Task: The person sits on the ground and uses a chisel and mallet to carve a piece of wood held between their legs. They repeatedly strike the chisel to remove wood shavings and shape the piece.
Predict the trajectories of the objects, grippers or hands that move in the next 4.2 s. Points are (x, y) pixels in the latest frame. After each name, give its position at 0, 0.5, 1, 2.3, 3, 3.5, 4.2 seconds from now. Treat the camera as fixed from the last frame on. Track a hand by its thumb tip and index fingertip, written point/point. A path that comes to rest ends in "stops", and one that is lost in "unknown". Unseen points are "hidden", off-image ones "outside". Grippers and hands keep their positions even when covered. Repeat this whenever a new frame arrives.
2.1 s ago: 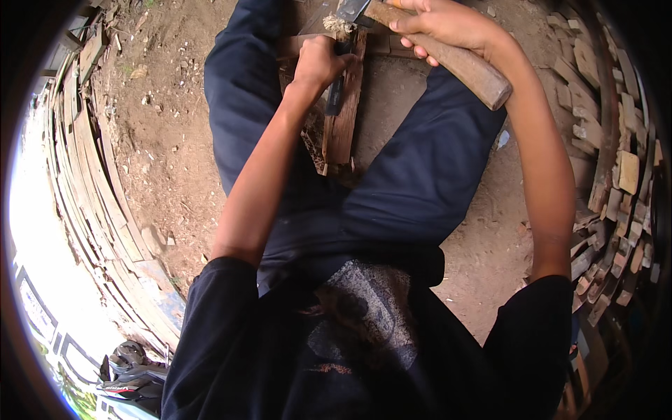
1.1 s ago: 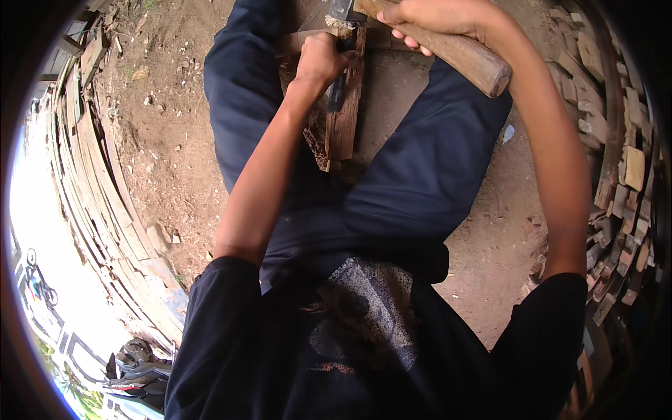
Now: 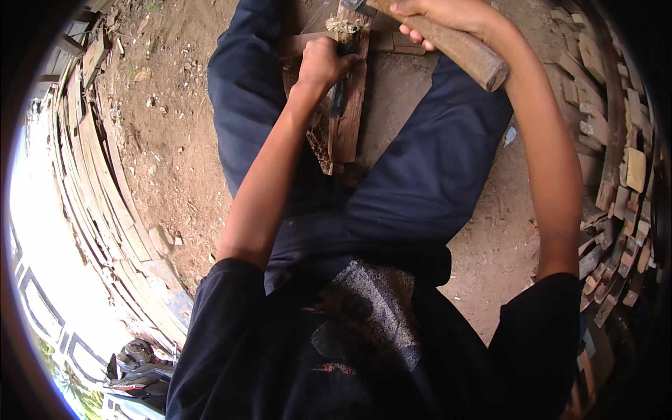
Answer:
wooden-handled hatchet used as a mallet: (425, 27) (425, 29) (425, 52) (399, 64) (376, 98) (380, 96) (383, 98)
chisel with a frayed handle end: (342, 65) (346, 66) (344, 65) (324, 70) (307, 88) (304, 94) (309, 98)
left hand: (359, 61)/(335, 53) (361, 64)/(340, 58) (358, 64)/(339, 57) (340, 60)/(317, 60) (310, 60)/(309, 78) (337, 109)/(306, 100) (328, 122)/(323, 118)
right hand: (392, 11)/(387, 16) (396, 14)/(388, 20) (400, 32)/(401, 14) (383, 52)/(385, 34) (366, 80)/(371, 76) (372, 81)/(375, 78) (372, 86)/(377, 84)

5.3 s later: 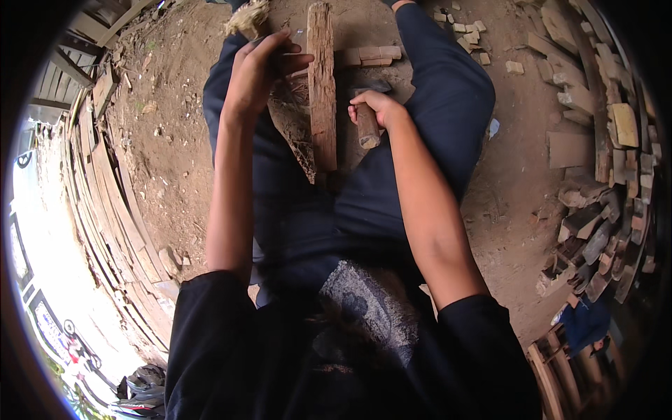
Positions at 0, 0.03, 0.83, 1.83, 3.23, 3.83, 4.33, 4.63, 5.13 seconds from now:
wooden-handled hatchet used as a mallet: (366, 111) (366, 111) (370, 117) (389, 72) (392, 58) (414, 55) (402, 58) (398, 65) (396, 63)
chisel with a frayed handle end: (275, 57) (275, 58) (311, 96) (320, 92) (323, 91) (321, 93) (326, 94) stops
left hand: (283, 36)/(291, 40) (283, 33)/(291, 36) (327, 73)/(324, 78) (337, 67)/(334, 78) (338, 67)/(334, 79) (336, 64)/(332, 77) (342, 70)/(339, 79) stops
right hand: (348, 99)/(351, 102) (348, 98)/(351, 101) (349, 101)/(354, 102) (353, 44)/(355, 52) (339, 33)/(349, 50) (374, 20)/(371, 31) (348, 23)/(350, 37) stops

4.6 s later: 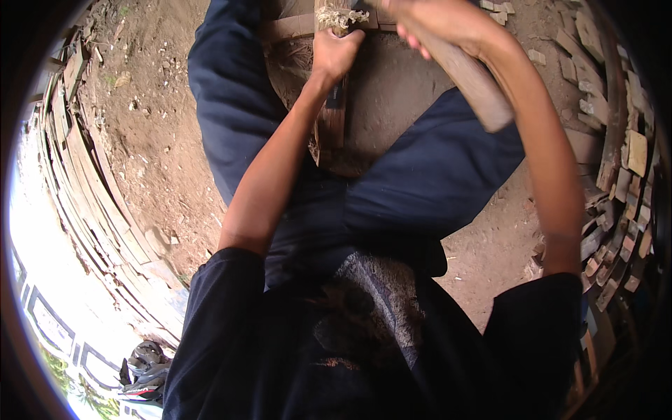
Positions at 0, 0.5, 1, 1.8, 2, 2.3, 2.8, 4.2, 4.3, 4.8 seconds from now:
wooden-handled hatchet used as a mallet: (436, 47) (431, 43) (424, 43) (423, 30) (442, 37) (423, 35) (425, 45) (471, 53) (478, 33) (400, 71)
chisel with a frayed handle end: (335, 61) (336, 61) (334, 60) (331, 62) (331, 62) (333, 61) (335, 61) (327, 67) (330, 67) (321, 78)
left hand: (357, 32)/(354, 44) (354, 32)/(352, 43) (353, 34)/(349, 45) (351, 33)/(345, 46) (353, 37)/(347, 46) (357, 35)/(350, 47) (355, 36)/(347, 52) (345, 54)/(325, 47) (345, 54)/(325, 48) (339, 66)/(316, 63)
right hand: outside outside/(381, 3) outside/(380, 12) outside outside/(389, 11) outside outside/(380, 2) outside outside (370, 46)/(367, 39)

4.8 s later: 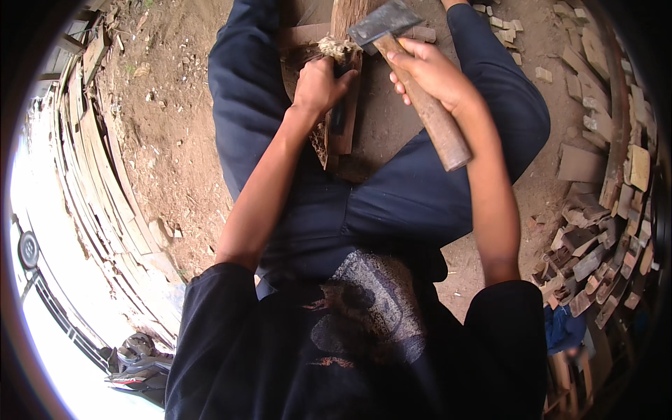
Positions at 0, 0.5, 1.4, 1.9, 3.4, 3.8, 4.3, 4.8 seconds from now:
wooden-handled hatchet used as a mallet: (412, 82) (402, 101) (404, 101) (408, 106) (450, 35) (419, 71) (496, 51) (461, 68)
left hand: (354, 74)/(333, 70) (348, 61)/(326, 61) (353, 67)/(329, 65) (354, 63)/(332, 54) (360, 73)/(340, 66) (361, 97)/(345, 85) (364, 79)/(347, 70) (365, 81)/(347, 72)
right hand: (384, 55)/(383, 50) (385, 84)/(384, 87) (384, 82)/(385, 87) (395, 92)/(393, 99) (428, 35)/(435, 14) (415, 84)/(421, 56) (478, 37)/(471, 8) (440, 67)/(444, 30)

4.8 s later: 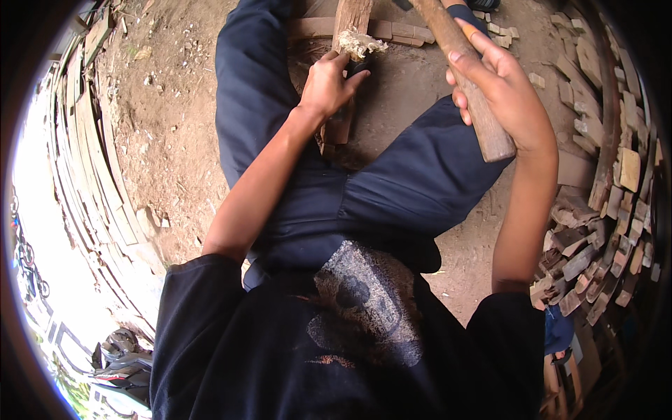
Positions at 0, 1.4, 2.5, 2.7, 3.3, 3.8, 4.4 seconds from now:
wooden-handled hatchet used as a mallet: (462, 61) (421, 77) (440, 68) (414, 90) (421, 85) (414, 73) (415, 81)
chisel with a frayed handle end: (350, 78) (347, 84) (341, 92) (338, 90) (340, 84) (339, 83) (339, 91)
left hand: (366, 74)/(349, 64) (363, 85)/(345, 78) (359, 91)/(341, 82) (357, 92)/(340, 83) (358, 87)/(341, 77) (357, 85)/(341, 79) (356, 93)/(339, 84)
right hand: (443, 57)/(447, 28) (412, 84)/(421, 54) (423, 72)/(431, 40) (405, 103)/(410, 69) (413, 92)/(415, 58) (405, 82)/(408, 51) (409, 88)/(416, 62)

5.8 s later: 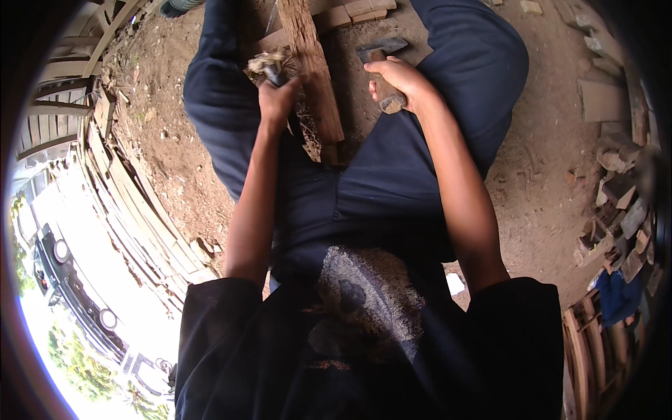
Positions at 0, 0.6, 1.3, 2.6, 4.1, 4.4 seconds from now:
chisel with a frayed handle end: (282, 92) (313, 113) (289, 90) (299, 76) (273, 73) (295, 73)
left hand: (304, 76)/(295, 81) (329, 122)/(298, 88) (314, 64)/(307, 72) (325, 71)/(281, 57) (268, 38)/(273, 49) (301, 36)/(301, 53)

